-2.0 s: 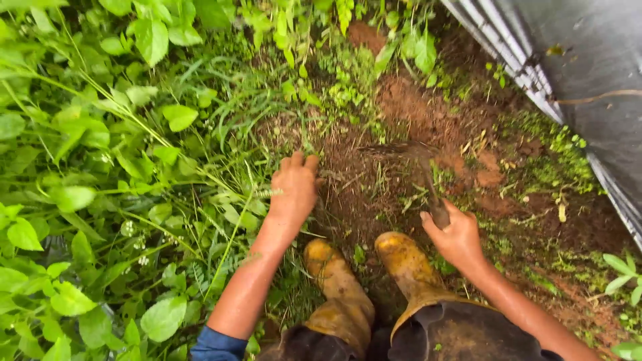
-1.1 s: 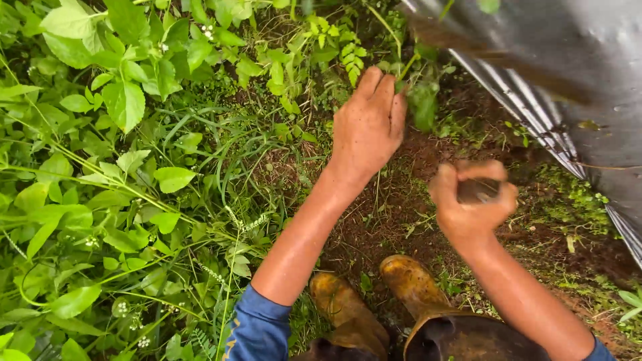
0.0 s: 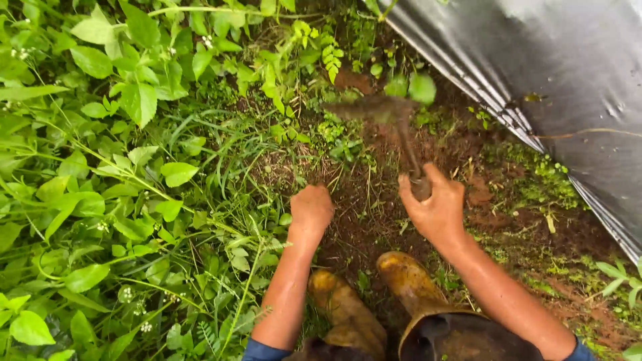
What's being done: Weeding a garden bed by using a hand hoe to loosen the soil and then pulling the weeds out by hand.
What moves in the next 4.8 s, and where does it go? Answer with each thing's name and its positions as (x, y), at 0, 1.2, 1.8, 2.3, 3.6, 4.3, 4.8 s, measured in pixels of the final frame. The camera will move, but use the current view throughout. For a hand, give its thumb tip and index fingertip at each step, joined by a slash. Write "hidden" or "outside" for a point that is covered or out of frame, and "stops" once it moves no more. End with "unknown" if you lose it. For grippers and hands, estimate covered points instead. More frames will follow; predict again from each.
hand hoe with wooden handle: (401, 128) (460, 147) (459, 161) (374, 189) (400, 159) (387, 153) (429, 188)
left hand: (321, 205)/(318, 210) (369, 202)/(365, 176) (355, 214)/(352, 177) (346, 227)/(339, 212) (365, 188)/(361, 194) (304, 179)/(307, 183) (312, 184)/(306, 163)
right hand: (405, 180)/(408, 187) (450, 204)/(456, 213) (443, 208)/(450, 219) (387, 227)/(388, 221) (404, 208)/(412, 214) (391, 209)/(392, 209) (427, 241)/(436, 249)

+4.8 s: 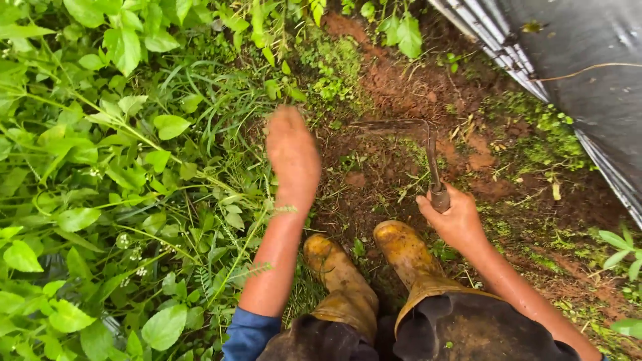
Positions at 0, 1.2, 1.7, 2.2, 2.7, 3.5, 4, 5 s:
hand hoe with wooden handle: (429, 148) (457, 160) (473, 182) (451, 181) (445, 194) (425, 149) (390, 128) (321, 86)
left hand: (301, 137)/(296, 115) (261, 167)/(259, 155) (377, 176)/(363, 165) (406, 196)/(394, 205) (392, 201)/(378, 208) (313, 185)/(317, 158) (302, 182)/(295, 171) (259, 119)/(256, 93)
right hand: (422, 204)/(431, 213) (446, 210)/(453, 221) (462, 227)/(468, 237) (448, 225)/(453, 230) (452, 238)/(458, 242) (425, 199)/(432, 209) (397, 193)/(414, 200) (328, 127)/(336, 134)

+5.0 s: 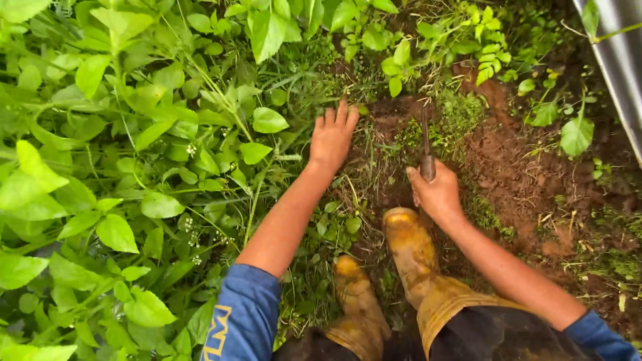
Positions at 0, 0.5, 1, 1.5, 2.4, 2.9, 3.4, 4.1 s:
hand hoe with wooden handle: (423, 128) (390, 123) (379, 136) (386, 153) (387, 106) (389, 89) (358, 128) (408, 112)
left hand: (343, 135)/(351, 109) (333, 157)/(330, 160) (333, 165)/(330, 168) (322, 184)/(323, 181) (284, 213)/(279, 210) (268, 222)/(262, 220) (263, 240)/(257, 241) (350, 184)/(344, 161)
right hand: (415, 169)/(421, 178) (385, 142)/(391, 156) (384, 165)/(385, 172) (390, 169)/(391, 175) (366, 146)/(367, 152) (367, 124)/(372, 127) (358, 161)/(359, 165) (387, 156)/(392, 164)

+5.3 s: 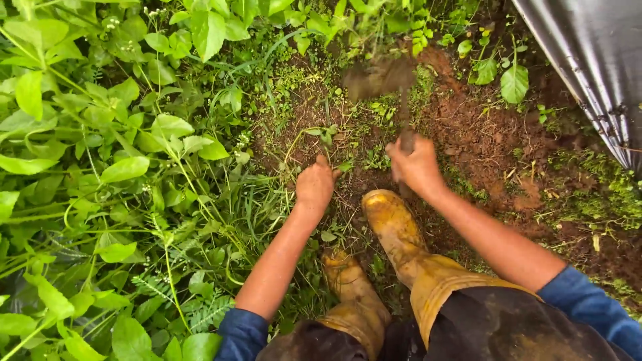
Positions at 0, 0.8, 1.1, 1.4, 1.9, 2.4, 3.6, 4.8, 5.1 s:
hand hoe with wooden handle: (399, 105) (378, 148) (376, 158) (375, 124) (369, 139) (350, 90) (285, 181) (288, 169) (300, 177)
left hand: (336, 174)/(319, 177) (329, 192)/(325, 192) (328, 194)/(321, 196) (318, 202)/(312, 205) (296, 193)/(290, 183) (263, 177)/(221, 142) (271, 239)/(245, 223) (296, 266)/(279, 256) (295, 266)/(281, 260)
right hand: (392, 149)/(396, 165) (392, 170)/(398, 179) (383, 185)/(389, 184) (379, 163)/(383, 163) (377, 169)/(379, 173) (349, 123)/(354, 127) (294, 208)/(296, 212) (299, 187)/(301, 187) (309, 183)/(309, 194)

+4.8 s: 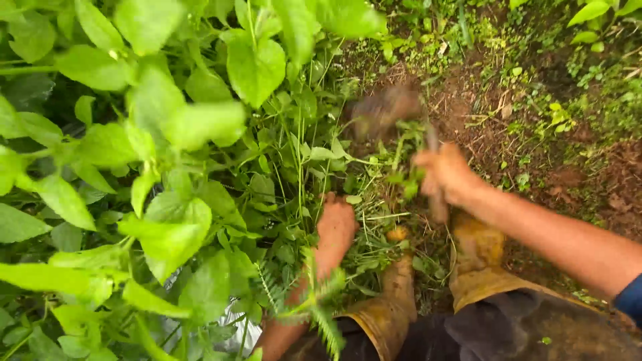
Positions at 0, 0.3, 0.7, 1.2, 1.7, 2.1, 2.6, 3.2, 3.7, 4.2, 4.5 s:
hand hoe with wooden handle: (416, 135) (428, 152) (500, 78) (487, 87) (437, 121) (432, 184) (481, 179) (528, 206) (527, 188) (515, 191) (585, 123)
left hand: (356, 229)/(343, 210) (352, 227)/(341, 214) (342, 223)/(340, 218) (339, 226)/(335, 226) (339, 250)/(326, 247) (333, 269)/(326, 253) (400, 208)/(402, 175) (414, 207)/(422, 192) (408, 217)/(415, 216) (403, 220)/(411, 214) (403, 222)/(409, 213)
right hand: (418, 160)/(418, 161) (433, 162)/(429, 173) (459, 119)/(460, 132) (456, 125)/(457, 134) (433, 152)/(436, 160) (437, 207)/(439, 215) (472, 209)/(477, 215) (523, 239)/(527, 248) (523, 222)/(529, 232) (517, 227)/(525, 235) (538, 172)/(545, 181)

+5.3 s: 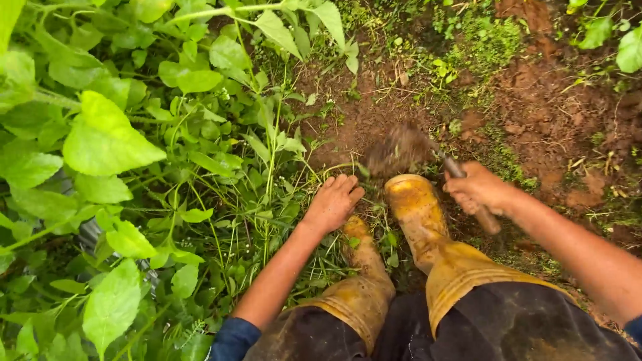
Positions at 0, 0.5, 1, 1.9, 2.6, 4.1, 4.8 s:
hand hoe with wooden handle: (431, 158) (397, 118) (403, 130) (430, 121) (461, 137) (265, 35) (250, 36)
left hand: (351, 205)/(358, 194) (350, 204)/(361, 192) (349, 205)/(360, 193) (363, 231)/(367, 206) (320, 163)/(314, 122) (189, 85)/(166, 73) (177, 144)/(145, 117)
right hand: (447, 187)/(449, 194) (420, 146)/(418, 148) (423, 153)/(427, 159) (439, 161)/(446, 167) (463, 179)/(467, 188) (277, 55)/(281, 62) (260, 61)/(264, 62)

